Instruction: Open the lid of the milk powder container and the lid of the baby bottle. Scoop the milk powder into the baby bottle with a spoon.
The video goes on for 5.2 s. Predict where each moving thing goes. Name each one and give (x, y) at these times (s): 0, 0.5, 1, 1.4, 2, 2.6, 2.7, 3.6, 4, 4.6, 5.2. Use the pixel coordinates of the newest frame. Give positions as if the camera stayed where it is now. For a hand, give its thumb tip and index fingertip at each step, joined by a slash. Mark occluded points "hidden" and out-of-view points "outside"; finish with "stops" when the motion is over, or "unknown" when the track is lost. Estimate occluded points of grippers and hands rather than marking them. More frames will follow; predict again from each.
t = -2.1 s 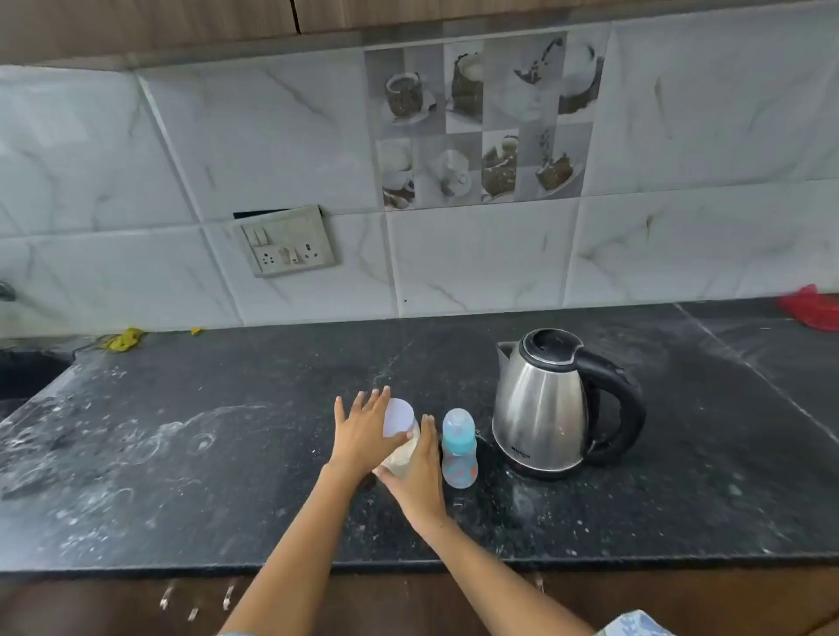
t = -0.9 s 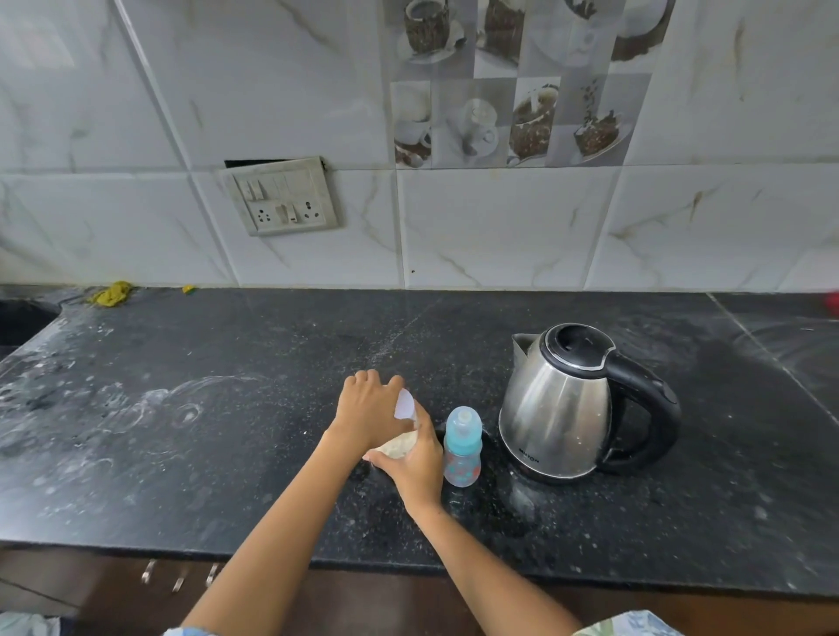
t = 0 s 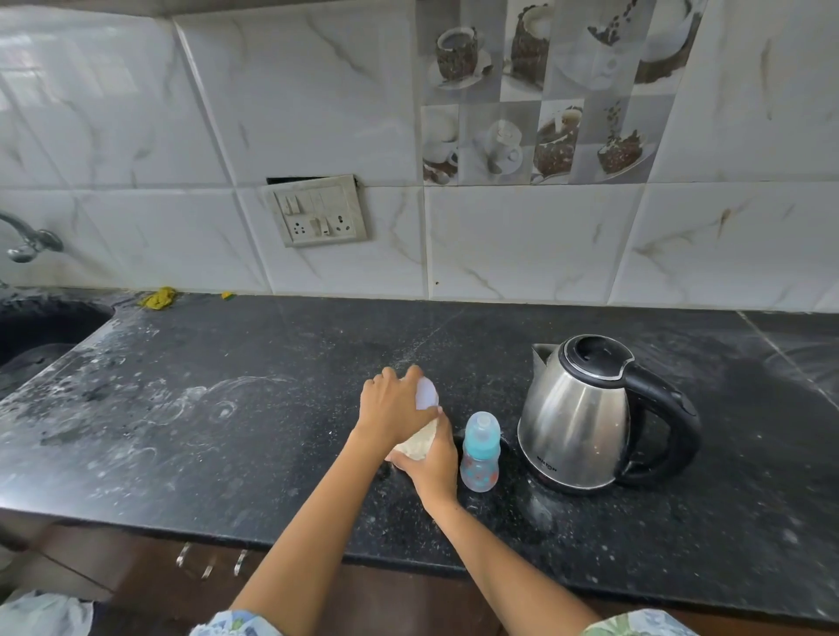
round lavender jar lid: (419, 395) (378, 482) (384, 489) stops
clear printed baby bottle: (480, 472) (480, 472) (480, 472) (477, 475) (481, 457) (485, 444) (479, 436) (466, 430) stops
blue bottle top with clear cap: (482, 435) (482, 435) (482, 435) (479, 426) (475, 398) (458, 419) (447, 441) (472, 507) stops
small pale blue scoop: hidden hidden hidden hidden hidden hidden hidden (418, 420) (418, 420) (434, 432) (426, 433)
left hand: (437, 401)/(414, 366) (403, 494)/(362, 475) (441, 485)/(420, 452) (482, 449)/(481, 398) (492, 419)/(476, 377) (475, 441)/(456, 407) (466, 457)/(446, 428) (463, 467)/(437, 426) (429, 451)/(380, 402) (447, 454)/(427, 396) (443, 456)/(423, 396)
right hand: (382, 456)/(431, 408) (439, 505)/(447, 473) (470, 494)/(504, 456) (471, 475)/(481, 441) (472, 459)/(497, 430) (463, 457)/(486, 438) (461, 455)/(484, 433) (485, 436)/(481, 429) (432, 398)/(422, 393) (452, 415)/(443, 416) (425, 436)/(415, 437)

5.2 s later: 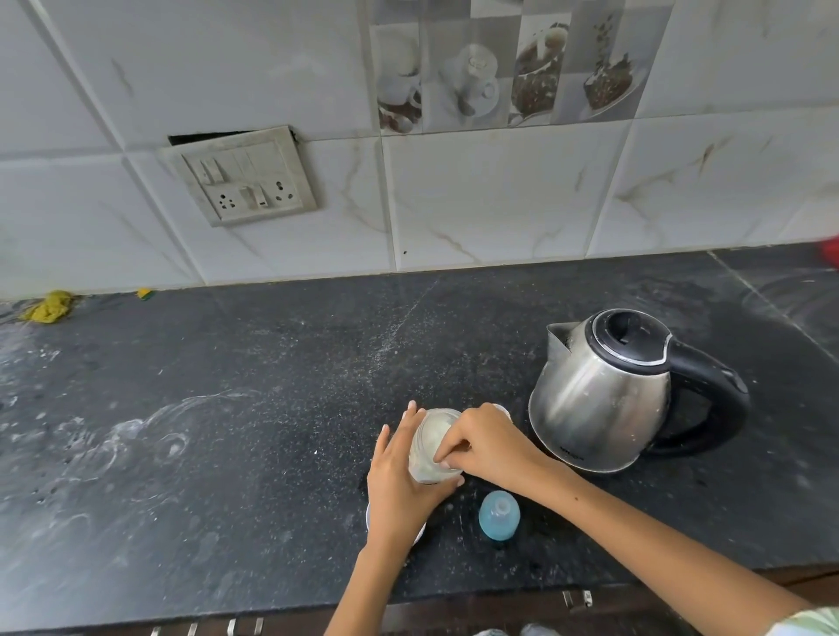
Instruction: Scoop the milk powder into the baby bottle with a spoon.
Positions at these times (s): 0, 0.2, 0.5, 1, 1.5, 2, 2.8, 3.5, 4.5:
clear jar of milk powder: (435, 447) (432, 447) (432, 444) (431, 443) (422, 436) stops
clear printed baby bottle: (498, 413) (498, 413) (498, 413) (498, 413) (498, 413) (498, 413) (501, 432) stops
small pale blue scoop: (443, 451) (442, 453) (442, 440) (455, 438) (454, 431) (460, 414) (531, 420) stops
left hand: (466, 472)/(432, 407) (465, 472)/(428, 408) (460, 478)/(427, 411) (459, 475)/(422, 409) (453, 471)/(409, 407) (431, 452)/(395, 418) (519, 449)/(498, 407) stops
right hand: (442, 454)/(429, 456) (442, 451)/(437, 443) (468, 440)/(466, 431) (481, 448)/(481, 440) (479, 442)/(478, 432) (492, 431)/(493, 421) (557, 435)/(558, 425) (558, 441)/(552, 428) (563, 442)/(552, 432)

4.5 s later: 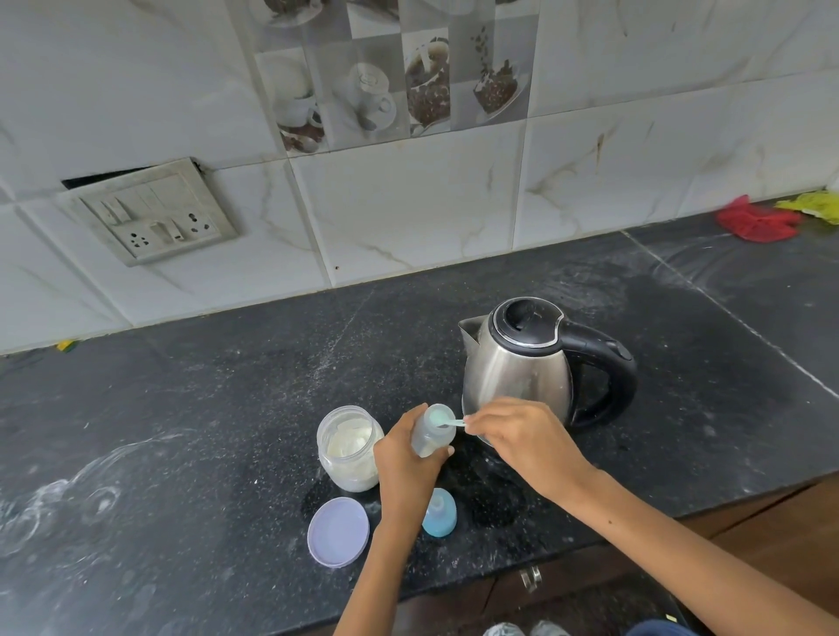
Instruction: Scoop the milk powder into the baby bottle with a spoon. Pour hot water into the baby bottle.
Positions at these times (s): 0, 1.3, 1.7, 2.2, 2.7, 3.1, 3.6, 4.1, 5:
clear printed baby bottle: (433, 431) (434, 441) (431, 449) (431, 449) (431, 449) (434, 440) (437, 439) (438, 421) (441, 427)
small pale blue scoop: (450, 421) (448, 416) (385, 414) (362, 431) hidden hidden hidden hidden hidden
steel electric kettle with black handle: (523, 368) (523, 368) (523, 368) (523, 368) (523, 368) (523, 368) (525, 379) (554, 389) (559, 385)
left hand: (451, 450)/(427, 407) (457, 454)/(422, 412) (405, 488)/(388, 463) (406, 500)/(388, 475) (440, 463)/(410, 424) (445, 453)/(399, 408) (452, 451)/(427, 414) (463, 437)/(434, 397) (459, 444)/(437, 402)
right hand: (481, 432)/(469, 424) (470, 418)/(463, 407) (410, 415)/(403, 404) (386, 421)/(385, 405) (546, 418)/(541, 409) (581, 357)/(590, 335) (563, 367)/(569, 322) (550, 358)/(535, 311) (509, 363)/(487, 327)

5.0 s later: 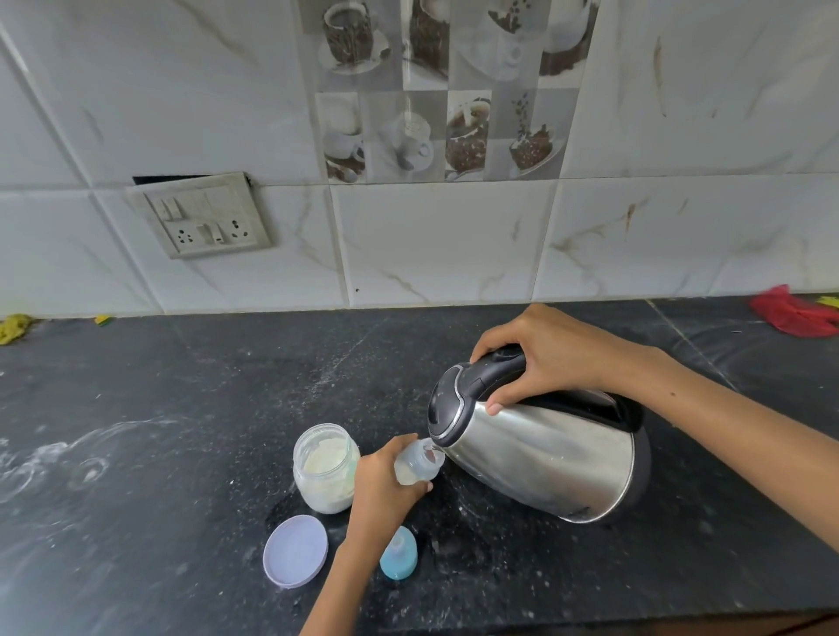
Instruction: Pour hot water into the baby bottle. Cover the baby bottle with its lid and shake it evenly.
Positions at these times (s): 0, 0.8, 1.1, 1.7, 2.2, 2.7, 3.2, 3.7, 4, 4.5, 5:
steel electric kettle with black handle: (535, 442) (539, 443) (540, 441) (539, 434) (539, 435) (540, 436) (530, 442) (516, 432) (506, 434) stops
left hand: (431, 485)/(417, 436) (432, 490)/(416, 442) (433, 488)/(416, 442) (430, 491)/(415, 444) (429, 493)/(414, 445) (429, 490)/(412, 443) (430, 486)/(416, 444) (427, 473)/(404, 436) (428, 471)/(402, 437) (432, 488)/(409, 451) (424, 497)/(406, 454)
right hand: (482, 409)/(469, 370) (478, 411)/(468, 375) (477, 407)/(469, 374) (473, 407)/(467, 370) (474, 407)/(473, 373) (476, 409)/(474, 373) (501, 405)/(489, 363) (544, 410)/(558, 367) (547, 426)/(570, 389) (514, 441)/(520, 408) (387, 585)/(405, 543)

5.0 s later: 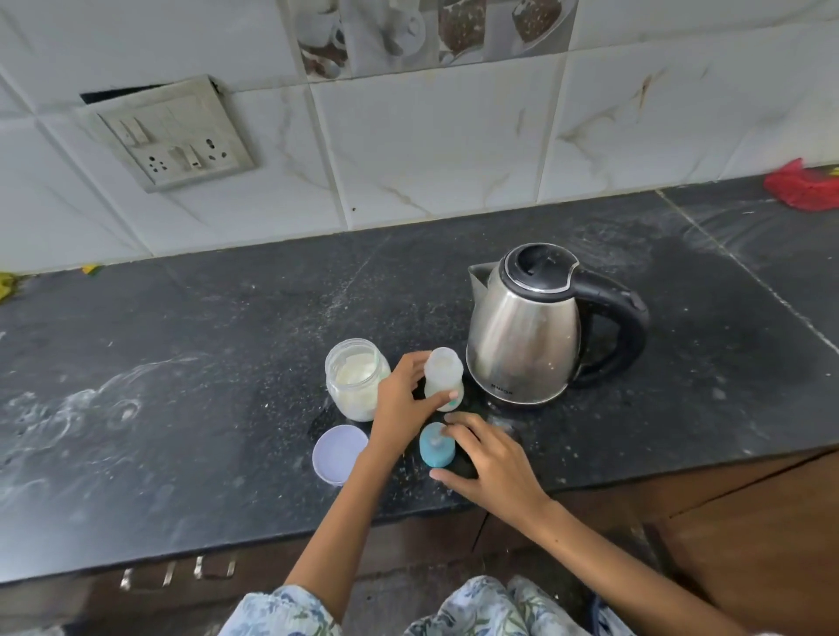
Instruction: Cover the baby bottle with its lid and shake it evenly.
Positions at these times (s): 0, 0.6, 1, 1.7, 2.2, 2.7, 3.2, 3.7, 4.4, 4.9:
clear printed baby bottle: (443, 379) (440, 392) (437, 387) (427, 377) (439, 381) (439, 368) (443, 373) (454, 377) (450, 381) (467, 349)
blue bottle top with clear cap: (437, 445) (480, 370) (453, 325) (439, 320) (446, 320) (424, 291) (424, 301) (435, 306) (452, 310) (515, 289)
left hand: (457, 395)/(435, 359) (463, 400)/(435, 366) (461, 383)/(432, 345) (459, 367)/(427, 328) (468, 373)/(436, 332) (431, 339)/(443, 321) (453, 323)/(418, 276) (451, 332)/(436, 279) (455, 329)/(446, 285) (450, 426)/(447, 388)
right hand: (433, 472)/(444, 436) (472, 386)/(495, 356) (452, 334)/(453, 295) (439, 348)/(440, 292) (424, 359)/(444, 305) (440, 362)/(447, 330) (431, 373)/(447, 326) (447, 372)/(464, 322) (443, 371)/(472, 268) (468, 361)/(502, 281)

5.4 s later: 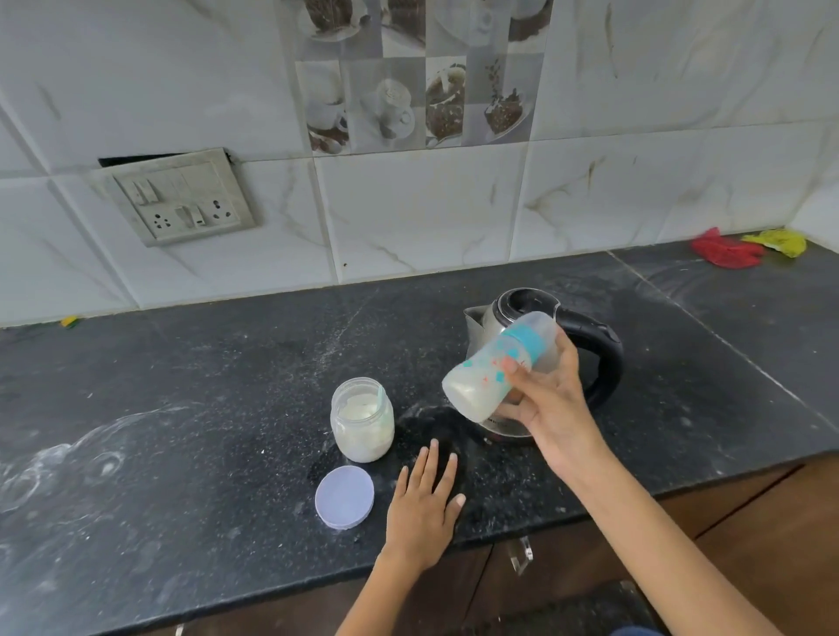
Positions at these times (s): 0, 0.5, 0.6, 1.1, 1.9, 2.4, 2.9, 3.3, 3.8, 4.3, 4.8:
clear printed baby bottle: (485, 379) (463, 424) (456, 432) (476, 403) (481, 400) (473, 405) (476, 434) (483, 454) (464, 473) (473, 419) (467, 418)
blue bottle top with clear cap: (530, 337) (494, 363) (485, 366) (515, 350) (522, 349) (513, 352) (487, 359) (491, 387) (480, 396) (513, 366) (503, 366)
left hand: (454, 484)/(450, 478) (455, 495)/(450, 463) stops
right hand: (492, 387)/(517, 333) (471, 421)/(499, 350) (469, 424)/(496, 349) (480, 415)/(505, 346) (485, 413)/(505, 347) (486, 402)/(510, 345) (487, 412)/(489, 375) (476, 409)/(460, 412) (465, 462)/(488, 363) (468, 432)/(503, 360) (465, 426)/(502, 353)

